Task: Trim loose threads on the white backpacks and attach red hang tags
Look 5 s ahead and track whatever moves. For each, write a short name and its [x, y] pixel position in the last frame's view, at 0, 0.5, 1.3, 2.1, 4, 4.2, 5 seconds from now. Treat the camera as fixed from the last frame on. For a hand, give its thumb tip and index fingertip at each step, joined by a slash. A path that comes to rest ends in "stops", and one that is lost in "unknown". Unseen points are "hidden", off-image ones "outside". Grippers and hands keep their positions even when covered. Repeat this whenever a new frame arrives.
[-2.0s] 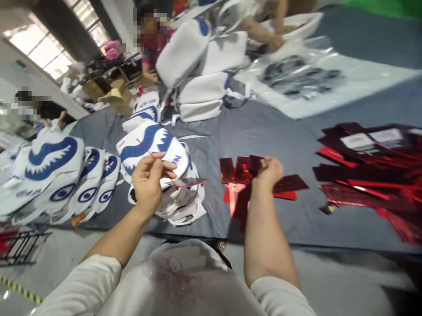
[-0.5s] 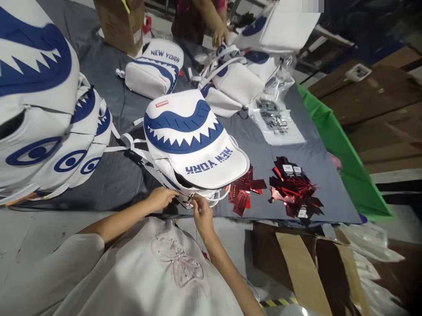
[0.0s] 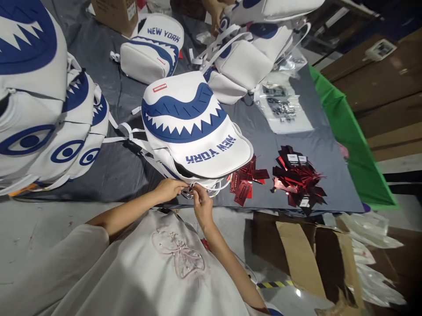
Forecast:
red hang tag with string: [185, 193] [171, 202] [189, 193] [189, 194] hidden hidden [187, 189]
left hand: [181, 188]/[188, 188] [176, 193]/[181, 184] [190, 195]/[191, 195] [187, 195]/[190, 199] unknown
right hand: [196, 191]/[193, 187] [198, 199]/[197, 202] [195, 194]/[195, 195] [193, 191]/[192, 194] unknown

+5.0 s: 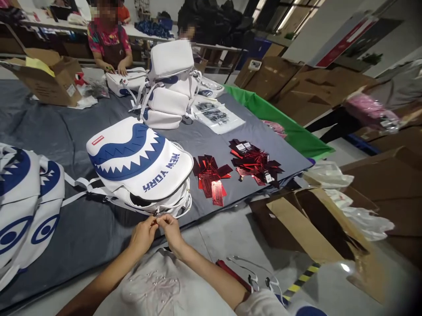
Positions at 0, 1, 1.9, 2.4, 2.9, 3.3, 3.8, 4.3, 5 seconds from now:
red hang tag with string: hidden hidden [211, 175] [193, 205] [159, 258] [154, 250] [160, 232] [157, 252] [159, 226]
left hand: [154, 224]/[157, 227] [156, 228]/[157, 231] [216, 173]/[207, 166] [219, 204]/[211, 191] [154, 241]/[160, 235] [155, 233]/[159, 230] [159, 225]/[163, 224] [159, 235]/[160, 228] [160, 234]/[166, 230]
right hand: [157, 219]/[159, 223] [159, 221]/[162, 223] [212, 179]/[209, 180] [220, 212]/[216, 211] [173, 234]/[171, 228] [162, 230]/[159, 223] [167, 227]/[165, 220] [175, 230]/[177, 233] [165, 238]/[170, 237]

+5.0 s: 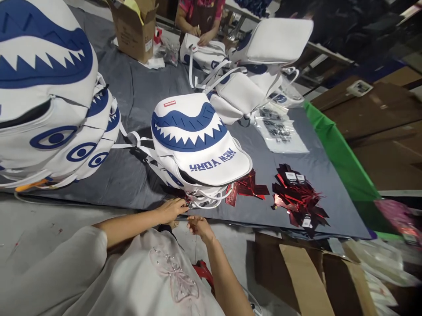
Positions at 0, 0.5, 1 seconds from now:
left hand: [185, 213]/[190, 213] [193, 210]/[195, 205] [188, 210]/[188, 212]

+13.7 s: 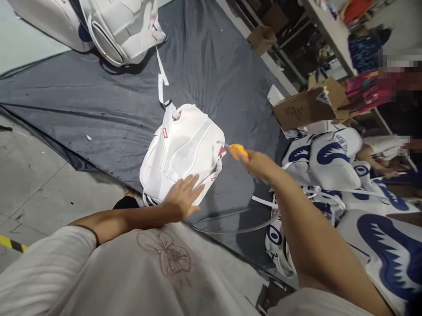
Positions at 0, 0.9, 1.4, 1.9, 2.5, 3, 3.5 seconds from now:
white shark-print backpack: [185, 156] [190, 159] [193, 156] [195, 152] [199, 147] [200, 152] [207, 154]
orange air blow gun: [239, 154] [260, 192] [204, 222] [191, 205] [197, 216] [179, 228] [190, 224]
left hand: [194, 201]/[199, 179] [186, 185]/[188, 178] unknown
right hand: [228, 157]/[230, 165] [249, 201]/[242, 204] [205, 229]/[205, 221] [189, 207]/[195, 201] [194, 227]/[193, 222] [179, 234]/[179, 228] [194, 228]/[190, 223]

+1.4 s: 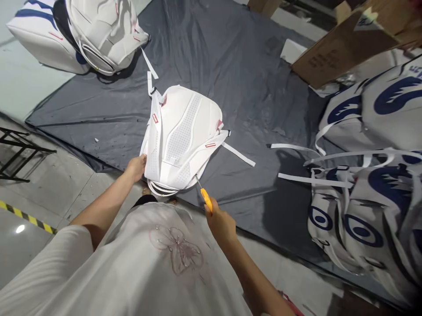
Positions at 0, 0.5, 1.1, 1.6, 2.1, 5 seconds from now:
white shark-print backpack: [182, 135] [184, 131] [187, 126] [186, 129] [195, 129] [205, 143]
orange air blow gun: [206, 200] [194, 187] [198, 196] [180, 208] [189, 202] [203, 187]
right hand: [206, 206]/[208, 201] [191, 189]/[198, 183] [195, 205]/[197, 203] [180, 213]/[181, 209] [192, 205]/[190, 201] [198, 188]/[202, 190]

